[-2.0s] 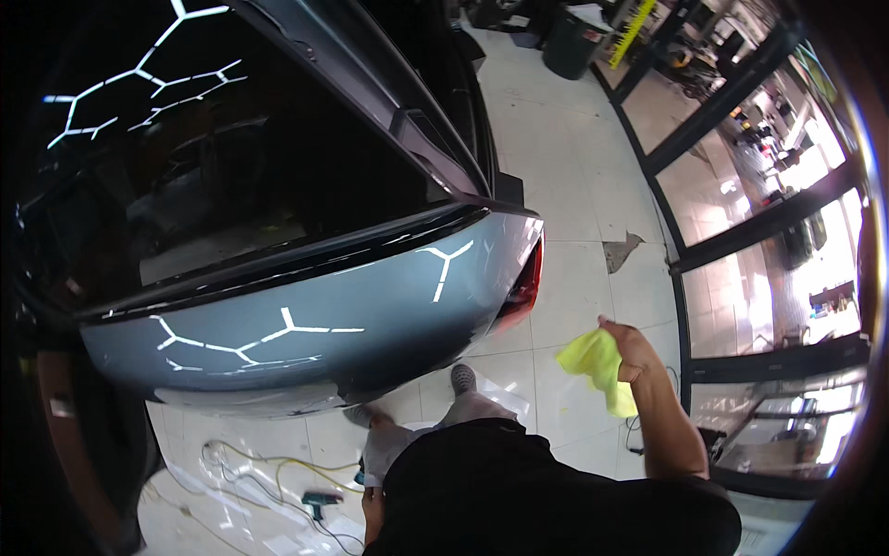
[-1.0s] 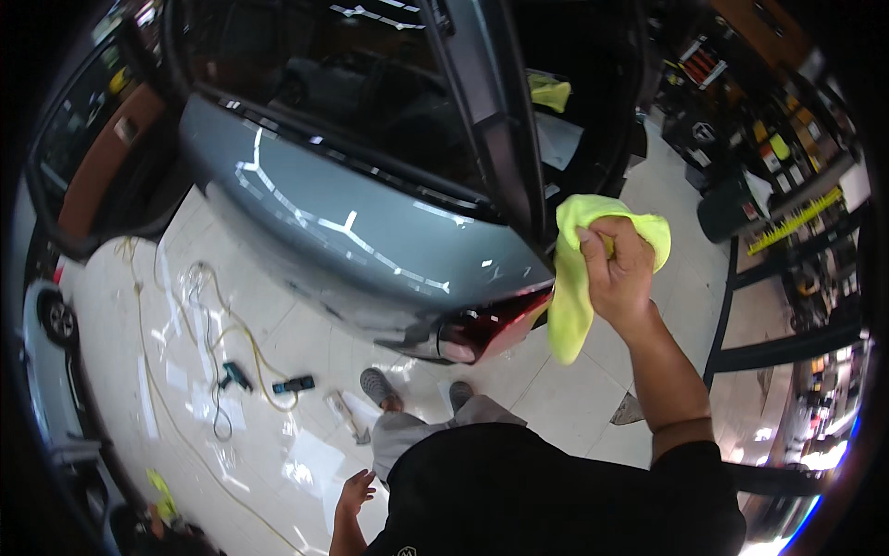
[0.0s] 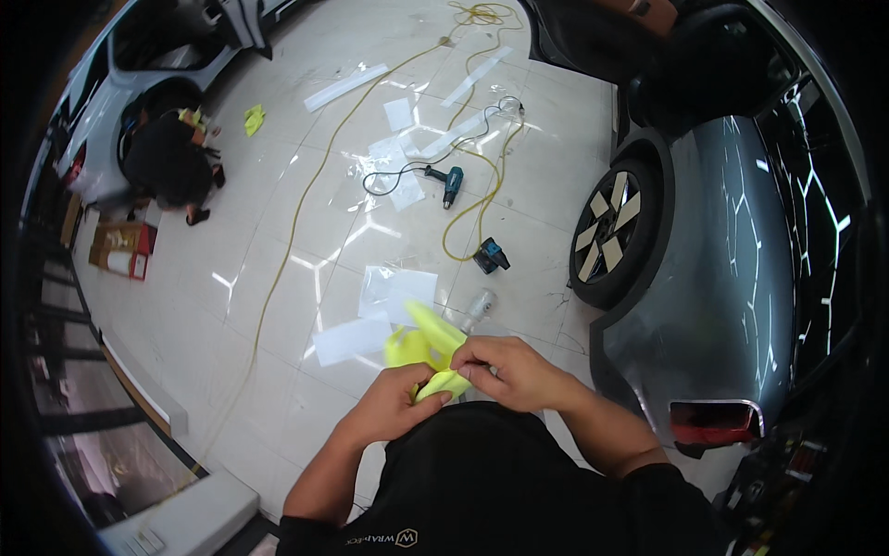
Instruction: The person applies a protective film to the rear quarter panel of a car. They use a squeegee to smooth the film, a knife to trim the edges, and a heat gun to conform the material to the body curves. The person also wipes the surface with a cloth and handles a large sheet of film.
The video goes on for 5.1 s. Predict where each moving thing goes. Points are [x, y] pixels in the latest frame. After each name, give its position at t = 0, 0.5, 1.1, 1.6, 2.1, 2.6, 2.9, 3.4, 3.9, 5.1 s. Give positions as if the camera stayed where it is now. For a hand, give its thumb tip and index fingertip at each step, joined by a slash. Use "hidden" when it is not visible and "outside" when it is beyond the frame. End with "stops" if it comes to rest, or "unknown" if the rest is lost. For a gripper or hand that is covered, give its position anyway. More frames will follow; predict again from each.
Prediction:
yellow microfiber cloth: [428, 350] [337, 263] [301, 328] [315, 192] [407, 56] [648, 51] [735, 92] [747, 162] [760, 104] [774, 157]
teal Makita heat gun: [451, 185] [451, 185] [472, 211] [495, 180] [704, 116] [790, 189] [795, 171] [811, 134] [797, 108] [809, 239]
left hand: [442, 413]/[440, 391] [296, 258]/[291, 257] [268, 352]/[257, 362] [293, 193]/[286, 196] [415, 43]/[423, 51] [636, 15]/[638, 26] [727, 103]/[728, 103] [759, 162]/[759, 164] [751, 118]/[763, 122] [778, 206]/[786, 215]
right hand: [465, 372]/[458, 365] [445, 205]/[443, 207] [457, 202]/[450, 207] [490, 188]/[486, 197] [653, 122]/[663, 141] [742, 170]/[746, 195] [754, 160]/[758, 189] [777, 155]/[782, 200] [765, 103]/[772, 143] [772, 207]/[767, 241]

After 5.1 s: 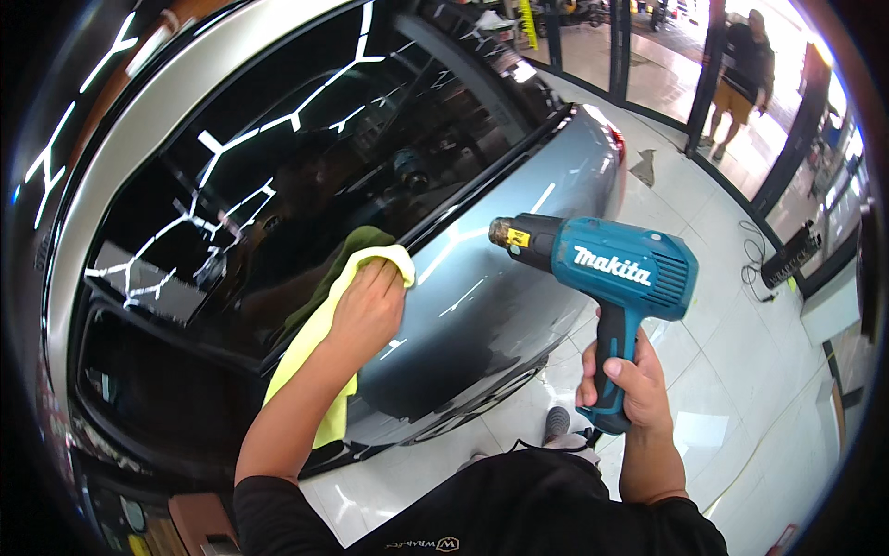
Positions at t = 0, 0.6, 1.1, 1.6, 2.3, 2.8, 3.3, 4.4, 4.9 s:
yellow microfiber cloth: [322, 341] [480, 230] [500, 246] [489, 255] [481, 246] [496, 200] [495, 216] [503, 206] [504, 208]
teal Makita heat gun: [614, 267] [690, 202] [712, 208] [681, 178] [661, 166] [682, 190] [675, 171] [677, 183] [678, 176]
left hand: [399, 295]/[398, 272] [558, 158]/[544, 144] [557, 175]/[548, 152] [553, 176]/[541, 153] [526, 163]/[524, 141] [554, 126]/[555, 109] [539, 138]/[538, 118] [548, 134]/[547, 118] [544, 137]/[546, 120]
right hand: [610, 359]/[601, 323] [671, 248]/[666, 236] [694, 251]/[688, 235] [665, 218]/[660, 205] [651, 206]/[640, 193] [669, 227]/[660, 216] [668, 212]/[654, 196] [669, 227]/[658, 209] [671, 219]/[658, 203]

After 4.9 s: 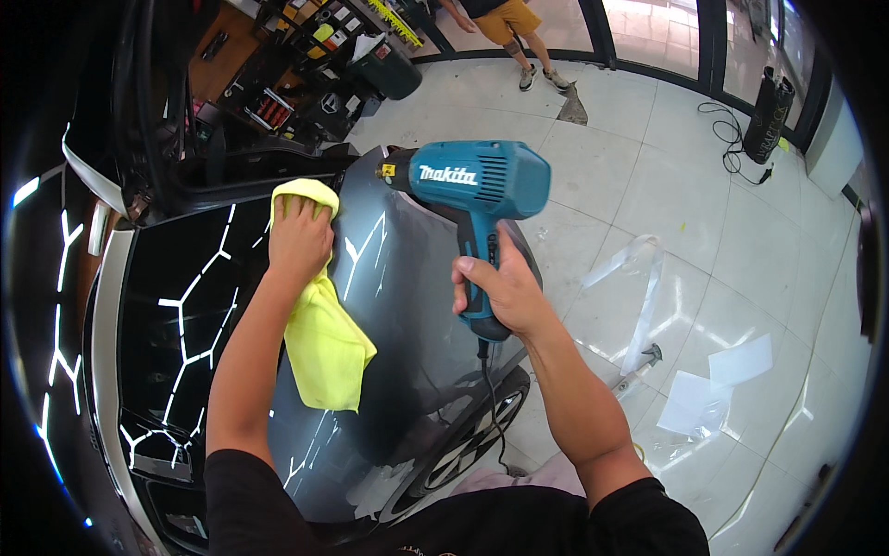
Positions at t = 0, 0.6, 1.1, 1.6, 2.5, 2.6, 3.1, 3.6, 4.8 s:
yellow microfiber cloth: [322, 320] [332, 326] [296, 463] [309, 494] [325, 366] [338, 334] [346, 254] [367, 265] [347, 532]
teal Makita heat gun: [469, 181] [507, 200] [356, 294] [243, 434] [624, 265] [652, 283] [671, 303] [645, 286] [566, 405]
left hand: [330, 223]/[326, 202] [332, 230]/[327, 211] [276, 412]/[263, 394] [272, 487]/[273, 482] [321, 311]/[298, 282] [335, 267]/[314, 238] [351, 191]/[335, 168] [360, 197]/[344, 180] [324, 539]/[326, 528]
right hand: [463, 264]/[467, 230] [488, 290]/[494, 255] [372, 383]/[384, 339] [269, 495]/[277, 460] [621, 337]/[611, 317] [648, 332]/[640, 328] [669, 336]/[660, 339] [643, 319]/[638, 316] [576, 443]/[570, 444]

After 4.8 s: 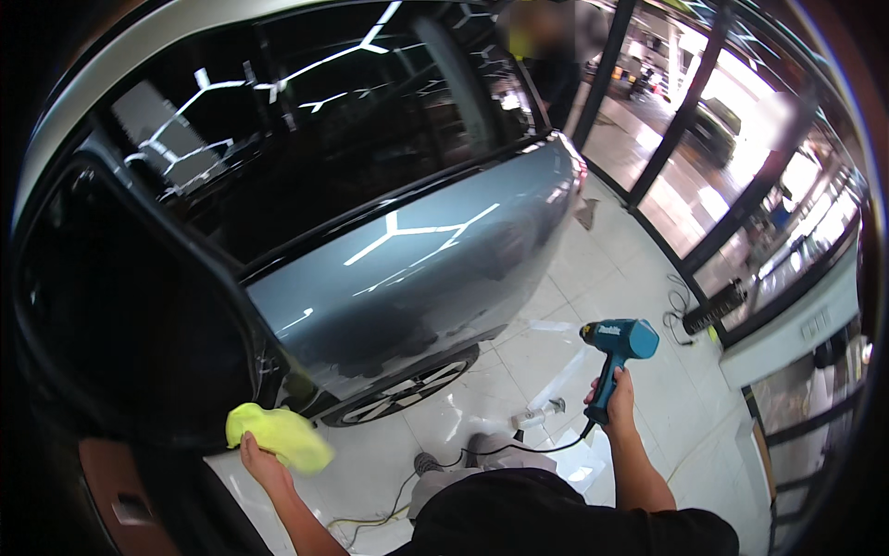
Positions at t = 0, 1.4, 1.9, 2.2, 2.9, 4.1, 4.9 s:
yellow microfiber cloth: [282, 435] [502, 155] [467, 387] [524, 493] [652, 553] outside [495, 457]
teal Makita heat gun: [621, 339] [660, 383] [640, 347] [573, 371] [459, 537] [478, 535] [495, 528]
left hand: [246, 433]/[251, 420] [549, 154]/[543, 149] [451, 384]/[453, 383] [493, 496]/[492, 494] [655, 551]/[658, 551] [591, 550]/[588, 555] [495, 467]/[485, 463]
right hand: [618, 367]/[606, 373] [645, 405]/[637, 407] [624, 371]/[619, 374] [573, 392]/[568, 381] [480, 527]/[472, 525] [491, 523]/[485, 522] [638, 423]/[635, 422]

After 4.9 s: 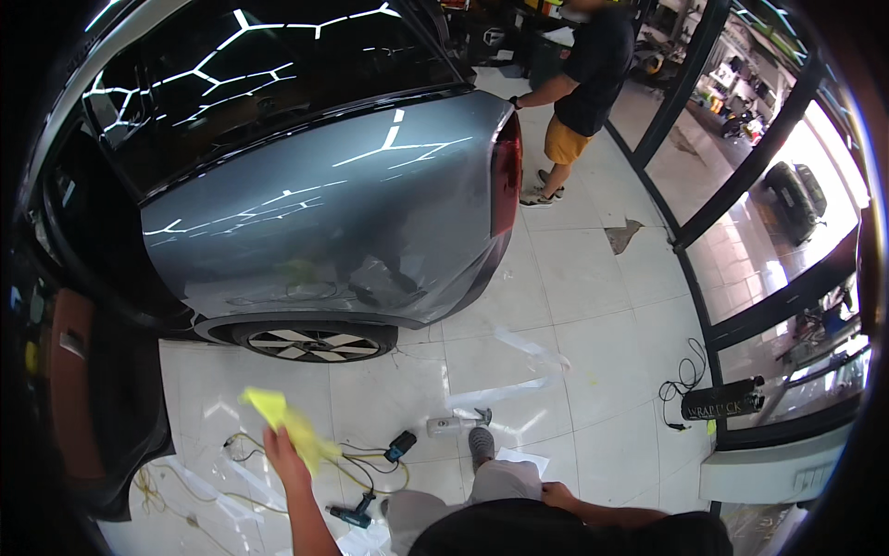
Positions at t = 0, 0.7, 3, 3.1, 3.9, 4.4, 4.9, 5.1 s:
yellow microfiber cloth: [289, 424] [380, 176] hidden hidden hidden hidden hidden hidden
slim metal utility knife: hidden hidden hidden hidden [504, 68] [485, 83] stops
left hand: [277, 430]/[278, 423] [369, 123]/[356, 119] [537, 382]/[538, 387] [540, 372]/[543, 377] [514, 123]/[495, 111] [504, 109]/[480, 99] [510, 108]/[487, 97] [509, 108]/[487, 97]
right hand: [536, 498]/[538, 494] [547, 401]/[547, 390] outside [478, 4]/outside [524, 83]/[508, 87] [504, 88]/[498, 86] [512, 91]/[495, 81] [512, 91]/[495, 81]

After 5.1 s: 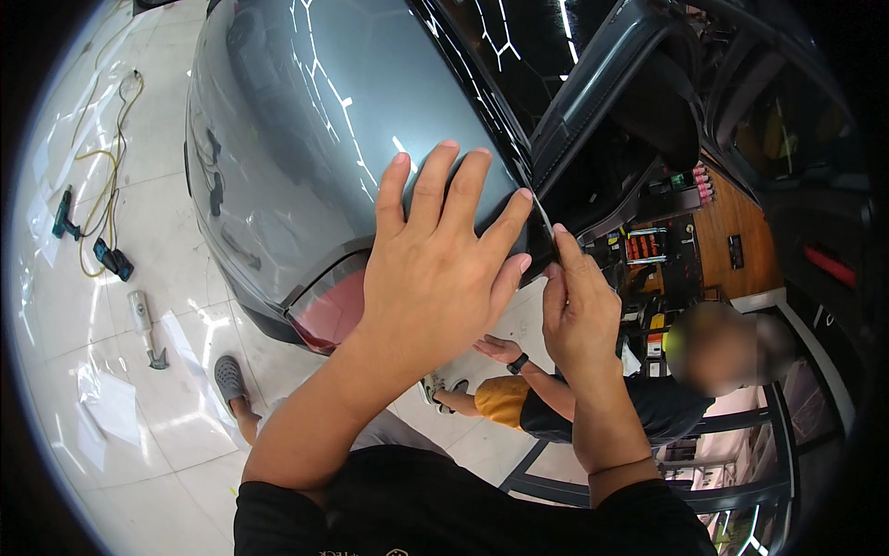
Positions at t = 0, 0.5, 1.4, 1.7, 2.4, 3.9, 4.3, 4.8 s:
slim metal utility knife: [546, 222] [548, 222] [551, 217] [551, 216] [556, 221] [560, 227] [554, 226] [568, 214]
right hand: [552, 272]/[558, 227] [557, 271]/[561, 227] [561, 265]/[563, 221] [564, 268]/[563, 220] [566, 269]/[564, 225] [572, 273]/[570, 232] [569, 275]/[566, 239] [570, 256]/[570, 223]

